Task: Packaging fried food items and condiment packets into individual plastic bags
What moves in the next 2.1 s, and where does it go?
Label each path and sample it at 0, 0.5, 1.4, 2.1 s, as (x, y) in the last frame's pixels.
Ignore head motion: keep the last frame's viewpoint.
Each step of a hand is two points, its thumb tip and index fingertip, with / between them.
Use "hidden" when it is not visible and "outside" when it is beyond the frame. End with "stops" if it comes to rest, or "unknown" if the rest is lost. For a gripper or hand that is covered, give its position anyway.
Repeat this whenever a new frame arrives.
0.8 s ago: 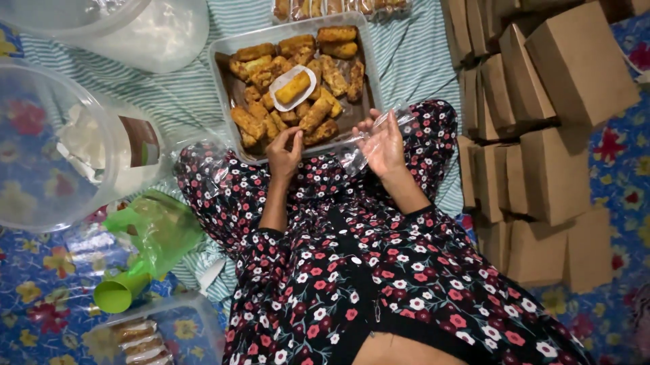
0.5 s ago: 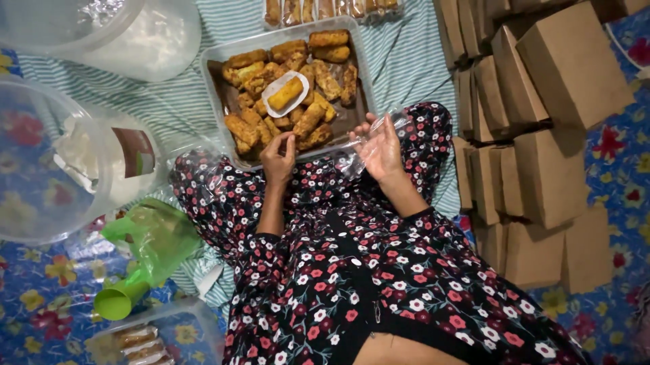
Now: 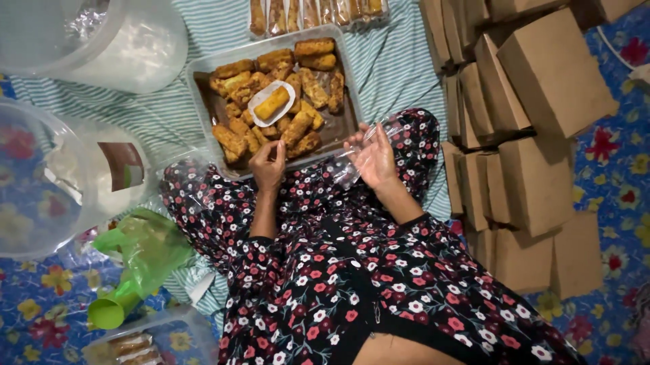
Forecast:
small clear plastic bag: (368, 152) (378, 153) (391, 151) (393, 150)
right hand: (380, 123)/(361, 124) (389, 126)/(371, 127) (404, 124)/(386, 124) (406, 122)/(389, 122)

